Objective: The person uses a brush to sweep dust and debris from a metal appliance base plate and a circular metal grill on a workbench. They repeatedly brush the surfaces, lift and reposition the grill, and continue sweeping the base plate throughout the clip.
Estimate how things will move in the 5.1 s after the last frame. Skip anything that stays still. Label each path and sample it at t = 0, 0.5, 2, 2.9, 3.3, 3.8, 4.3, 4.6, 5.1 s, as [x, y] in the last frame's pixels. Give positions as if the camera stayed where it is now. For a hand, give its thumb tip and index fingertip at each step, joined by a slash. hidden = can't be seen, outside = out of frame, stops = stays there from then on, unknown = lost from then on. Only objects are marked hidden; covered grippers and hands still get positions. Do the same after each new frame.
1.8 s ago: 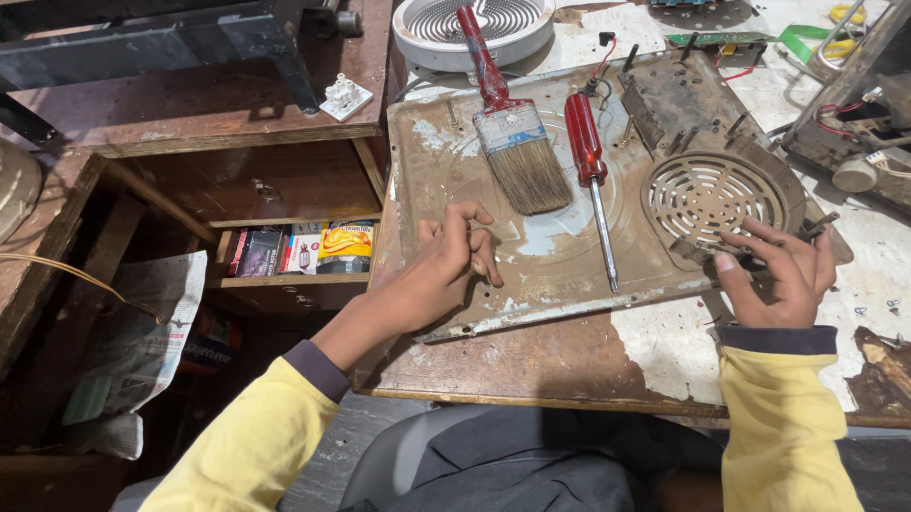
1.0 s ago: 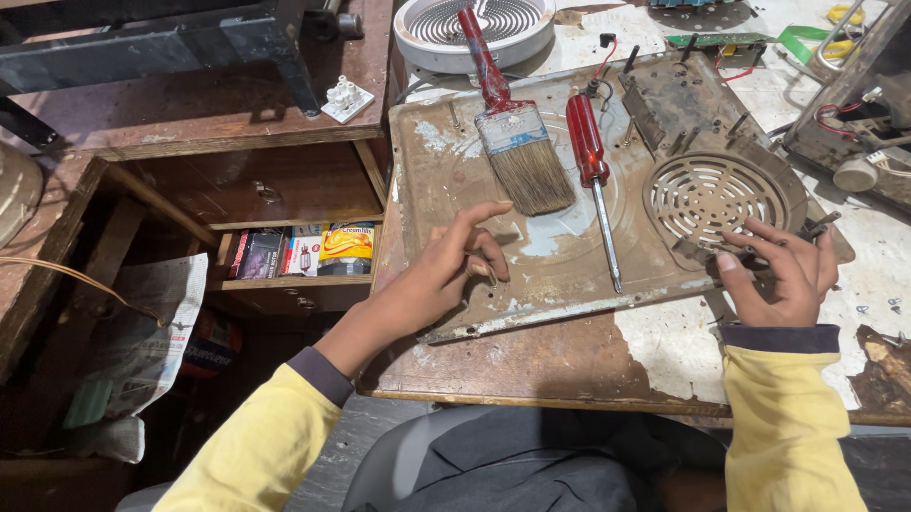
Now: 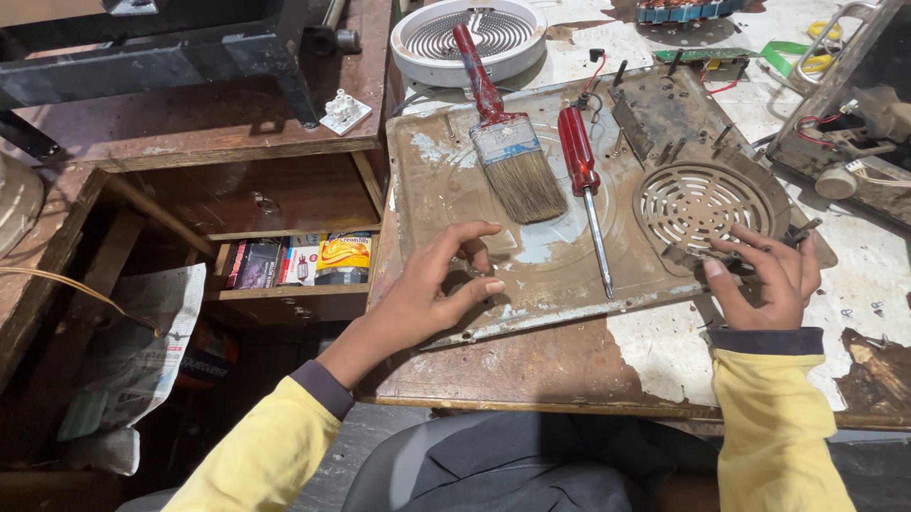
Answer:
red-handled screwdriver: [585, 186] [585, 186] [585, 186] [585, 186] [585, 186] [585, 186] [585, 186] [553, 165] [544, 150]
left hand: [498, 288]/[498, 229] [491, 278]/[501, 227] [468, 260]/[469, 205] [454, 253]/[455, 203] [451, 248]/[454, 199] [451, 231]/[455, 188] [578, 210]/[553, 159] [571, 220]/[554, 154] [568, 191]/[534, 116]
right hand: [708, 267]/[719, 253] [708, 268]/[721, 250] [714, 254]/[717, 247] [706, 251]/[710, 242] [700, 242]/[699, 239] [687, 228]/[692, 232] [688, 234]/[695, 237] [688, 237]/[693, 239] [693, 243]/[697, 242]

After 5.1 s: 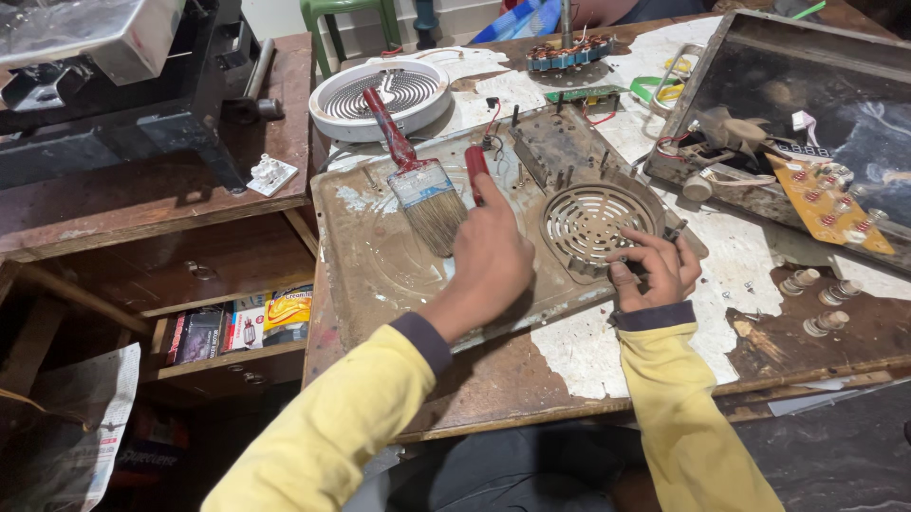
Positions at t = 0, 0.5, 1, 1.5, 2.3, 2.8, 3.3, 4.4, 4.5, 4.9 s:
red-handled screwdriver: [483, 202] [522, 155] [654, 179] [696, 106] [677, 80] [658, 113] stops
red-handled paintbrush: [416, 176] [416, 176] [416, 176] [416, 176] [416, 176] [416, 176] [364, 171] [380, 95] [386, 83] [420, 102]
left hand: [510, 238]/[474, 184] [519, 205]/[499, 152] [651, 219]/[640, 144] [702, 123]/[686, 70] [688, 92]/[668, 54] [609, 116]/[593, 80] [384, 170]/[348, 143] [418, 112]/[368, 81] [427, 110]/[387, 70] [468, 131]/[443, 89]
right hand: [609, 264]/[612, 263] [613, 262]/[616, 261] [610, 250]/[625, 225] [589, 249]/[613, 212] [577, 227]/[599, 195] [586, 230]/[611, 193] [548, 239]/[584, 200] [554, 237]/[575, 228] stops

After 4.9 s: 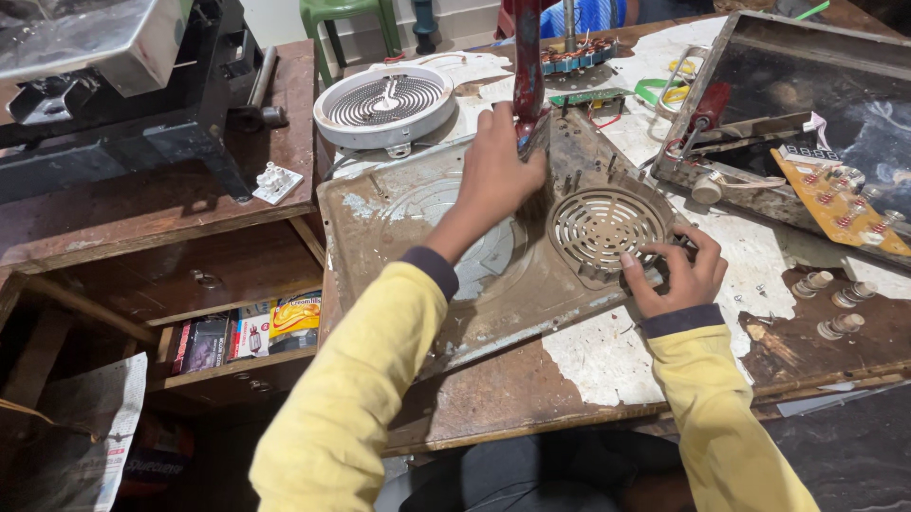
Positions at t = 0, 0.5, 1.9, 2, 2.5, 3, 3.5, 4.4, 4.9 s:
red-handled paintbrush: [530, 131] [524, 162] [499, 222] [499, 198] [484, 243] [497, 238] [436, 202] [420, 138] [405, 132]
left hand: [541, 153]/[513, 109] [535, 186]/[513, 144] [516, 250]/[490, 184] [530, 227]/[493, 156] [499, 272]/[475, 204] [507, 269]/[482, 200] [461, 237]/[417, 179] [430, 151]/[396, 94] [398, 164]/[374, 96]
right hand: [624, 261]/[645, 253] [623, 270]/[643, 262] [638, 274]/[657, 272] [638, 274]/[657, 272] [639, 267]/[658, 266] [637, 271]/[653, 270] [643, 273]/[662, 272] [636, 268]/[655, 260] [633, 274]/[652, 269]

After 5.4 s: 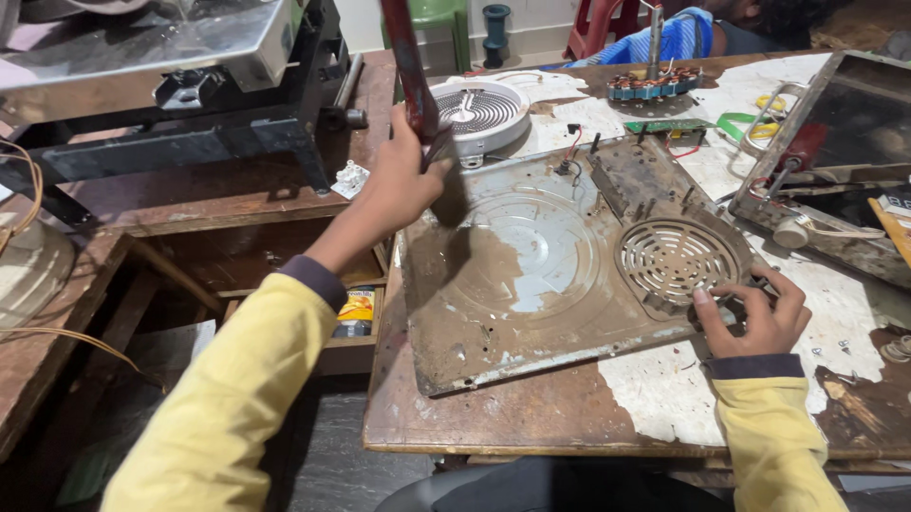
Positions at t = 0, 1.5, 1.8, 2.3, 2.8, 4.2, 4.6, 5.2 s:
red-handled paintbrush: [431, 142] [378, 174] [383, 198] [373, 201] [369, 263] [385, 255] [382, 286] [405, 278]
left hand: [443, 164]/[413, 107] [388, 195]/[353, 148] [399, 217]/[357, 178] [383, 212]/[337, 177] [388, 279]/[344, 231] [396, 278]/[373, 245] [397, 311]/[386, 295] [421, 302]/[399, 254]
right hand: [695, 301]/[713, 302] [703, 302]/[724, 308] [696, 311]/[728, 307] [713, 321]/[731, 317] [710, 314]/[726, 309] [697, 304]/[704, 303] [694, 302]/[702, 301] [695, 312]/[709, 304]

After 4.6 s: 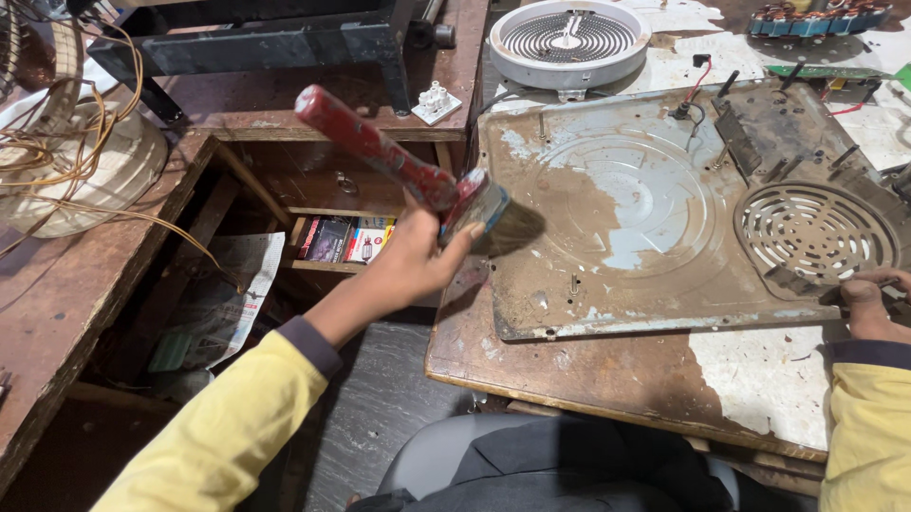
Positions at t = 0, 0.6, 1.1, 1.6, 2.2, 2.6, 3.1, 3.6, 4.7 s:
red-handled paintbrush: [463, 201] [501, 188] [519, 224] [609, 181] outside outside outside outside outside
left hand: [478, 233]/[465, 213] [516, 222]/[499, 154] [526, 256]/[523, 200] [620, 225]/[609, 160] outside outside outside outside outside
right hand: [852, 289]/[860, 290] [862, 300]/[886, 293] [860, 307]/[885, 299] [895, 306]/outside outside outside outside outside outside

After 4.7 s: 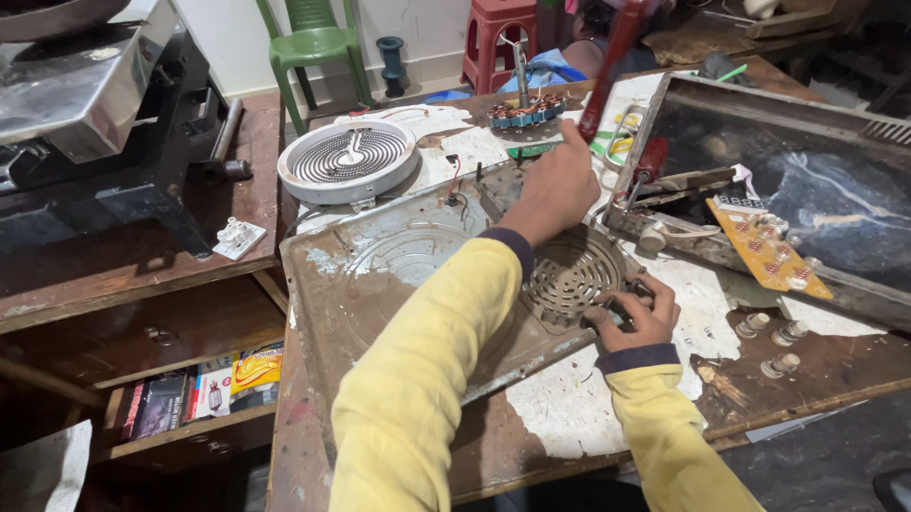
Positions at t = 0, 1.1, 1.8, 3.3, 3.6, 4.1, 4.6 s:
red-handled paintbrush: [581, 142] [598, 239] [571, 210] [526, 187] [586, 212] [600, 230] [555, 174]
left hand: [583, 170]/[566, 138] [585, 266]/[597, 205] [587, 223]/[567, 185] [553, 191]/[503, 182] [604, 218]/[552, 204] [618, 234]/[582, 222] [564, 198]/[541, 154]
right hand: [581, 314]/[602, 301] [584, 310]/[601, 297] [582, 312]/[601, 301] [592, 315]/[619, 293] [592, 313]/[616, 292] [604, 307]/[667, 266] [590, 314]/[666, 271]

